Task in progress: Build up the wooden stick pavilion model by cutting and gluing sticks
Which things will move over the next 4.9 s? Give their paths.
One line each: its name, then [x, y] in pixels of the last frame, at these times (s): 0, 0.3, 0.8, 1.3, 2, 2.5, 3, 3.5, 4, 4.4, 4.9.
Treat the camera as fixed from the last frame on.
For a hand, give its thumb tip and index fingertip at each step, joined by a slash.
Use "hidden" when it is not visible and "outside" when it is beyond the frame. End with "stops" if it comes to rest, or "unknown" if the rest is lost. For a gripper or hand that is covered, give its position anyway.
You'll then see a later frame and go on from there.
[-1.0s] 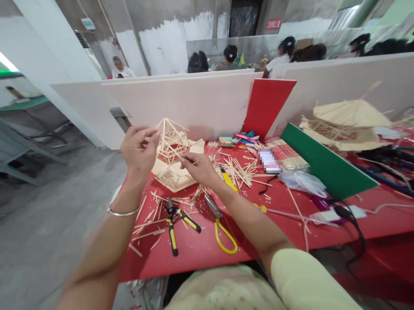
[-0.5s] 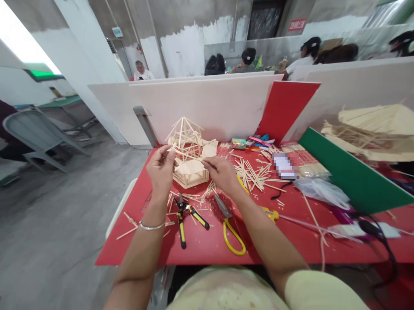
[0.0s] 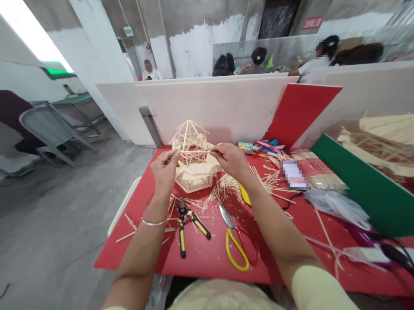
thin wooden stick: [195, 152] [197, 148] [195, 140] stops
right hand: [211, 153]/[210, 152] [210, 148]/[210, 147] [205, 139]/[204, 138] stops

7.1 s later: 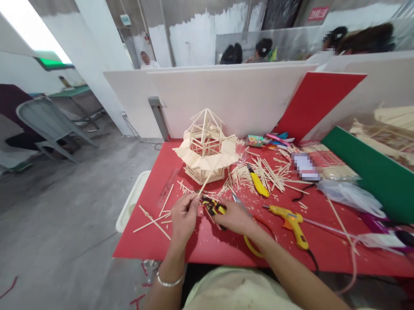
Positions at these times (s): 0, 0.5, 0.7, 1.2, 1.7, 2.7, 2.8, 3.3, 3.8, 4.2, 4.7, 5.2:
thin wooden stick: [207, 181] [220, 173] [228, 172] [237, 180] [235, 186] [219, 194] [219, 193] [209, 203] [208, 199] [226, 197] [236, 196] [234, 195]
black and yellow wire stripper pliers: [212, 206] [232, 223] [240, 216] [236, 207] [231, 212] [219, 222] [222, 226] [227, 230] [221, 218] [223, 222] stops
scissors with yellow and red handles: [245, 217] [245, 217] [245, 217] [245, 217] [245, 217] [245, 217] [245, 217] [245, 217] [245, 217] [245, 208] [251, 220] [255, 217]
left hand: [197, 198]/[201, 198] [212, 189]/[214, 192] [219, 189]/[221, 193] [223, 194]/[226, 201] [220, 201]/[217, 215] [208, 210]/[205, 217] [205, 208]/[203, 217] [205, 208]/[205, 213] [210, 198]/[211, 200] [226, 199]/[226, 200] [240, 197]/[238, 198] [240, 196]/[242, 199]
right hand: [216, 216]/[215, 210] [239, 249]/[225, 230] [246, 240]/[237, 207] [240, 222]/[237, 199] [239, 232]/[232, 204] [228, 244]/[218, 217] [231, 245]/[219, 218] [233, 251]/[224, 239] [225, 232]/[224, 215] [245, 228]/[244, 213] [264, 232]/[261, 211] [256, 221]/[256, 203]

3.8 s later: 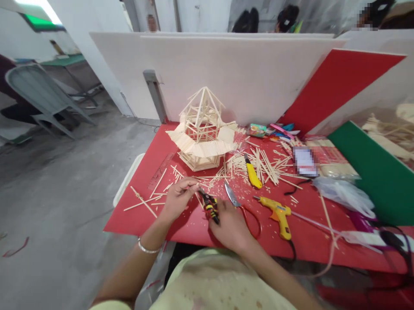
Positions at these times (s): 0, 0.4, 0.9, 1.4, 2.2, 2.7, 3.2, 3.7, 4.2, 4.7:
thin wooden stick: [197, 186] [216, 185] [227, 185] [225, 184] [221, 186] [219, 190] [218, 185] [226, 158] [205, 109] [206, 111]
scissors with yellow and red handles: [238, 208] [234, 198] [238, 209] [242, 208] [237, 212] [241, 211] stops
left hand: [199, 185]/[200, 187] [217, 187]/[217, 188] [231, 187]/[229, 188] [231, 186]/[233, 189] [227, 189]/[227, 195] [223, 186]/[222, 192] [218, 178]/[216, 180] [223, 155]/[218, 155] [197, 105]/[194, 107] [206, 108]/[200, 107]
right hand: [212, 218]/[213, 202] [232, 216]/[234, 202] [251, 221]/[251, 202] [244, 210]/[246, 194] [234, 212]/[235, 200] [242, 213]/[246, 204] [241, 224]/[244, 212] [235, 167]/[233, 156] [216, 111]/[216, 110] [212, 110]/[210, 110]

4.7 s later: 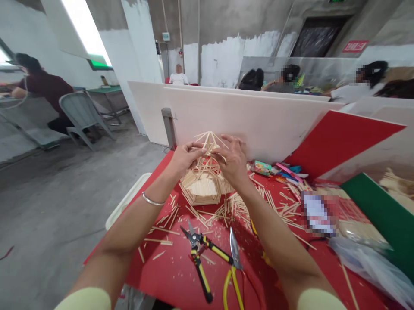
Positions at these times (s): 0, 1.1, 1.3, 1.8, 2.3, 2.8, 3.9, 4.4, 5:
thin wooden stick: [208, 152] [216, 206] [218, 231] [209, 243] [213, 245] [216, 249] [211, 240] stops
scissors with yellow and red handles: [236, 270] [236, 270] [235, 274] [240, 273] [233, 281] [231, 284] [232, 278] stops
left hand: [208, 151]/[203, 148] [217, 209]/[218, 210] [222, 237]/[221, 244] [211, 244]/[212, 249] [216, 249]/[219, 255] [218, 248]/[219, 255] [215, 245]/[217, 248] stops
right hand: [213, 153]/[212, 151] [225, 217]/[220, 215] [232, 272]/[233, 257] [247, 299]/[250, 266] [223, 288]/[229, 263] [224, 285]/[225, 272] [226, 282]/[228, 260] [222, 283]/[227, 261] [221, 282]/[226, 261]

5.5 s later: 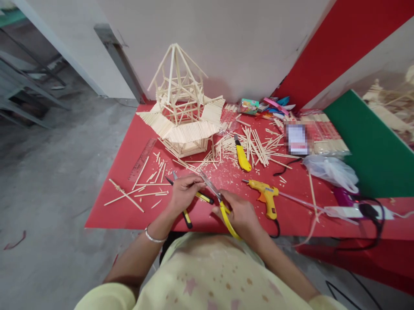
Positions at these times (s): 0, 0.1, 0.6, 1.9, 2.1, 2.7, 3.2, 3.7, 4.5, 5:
thin wooden stick: [201, 183] [200, 181] [201, 182] [200, 180] [203, 180] [200, 180] [199, 181] [202, 182] [203, 180] [200, 166]
left hand: [205, 184]/[205, 187] [204, 183]/[205, 187] [205, 183]/[204, 189] [203, 183]/[204, 186] [206, 181]/[206, 183] [203, 181]/[201, 189] [203, 183]/[201, 191] [205, 183]/[202, 192] [206, 181]/[205, 185] [202, 168]/[195, 166]
right hand: [215, 207]/[217, 195] [215, 206]/[218, 193] [216, 207]/[218, 197] [214, 206]/[218, 198] [215, 205]/[218, 197] [216, 207]/[218, 197] [215, 208]/[218, 196] [216, 207]/[218, 200] [227, 202]/[230, 191] [208, 173]/[200, 164]

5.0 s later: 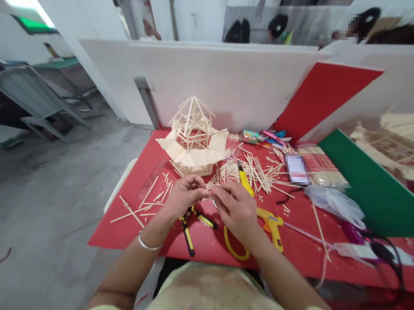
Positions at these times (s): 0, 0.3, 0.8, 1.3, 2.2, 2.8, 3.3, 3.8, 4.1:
thin wooden stick: [208, 189] [200, 156] [194, 119] stops
left hand: [210, 191]/[203, 188] [191, 152]/[188, 152] [191, 117]/[188, 117] [194, 121]/[188, 118] [192, 119]/[188, 119] [194, 121]/[188, 118] stops
right hand: [215, 196]/[208, 187] [208, 154]/[208, 153] [202, 122]/[201, 120] stops

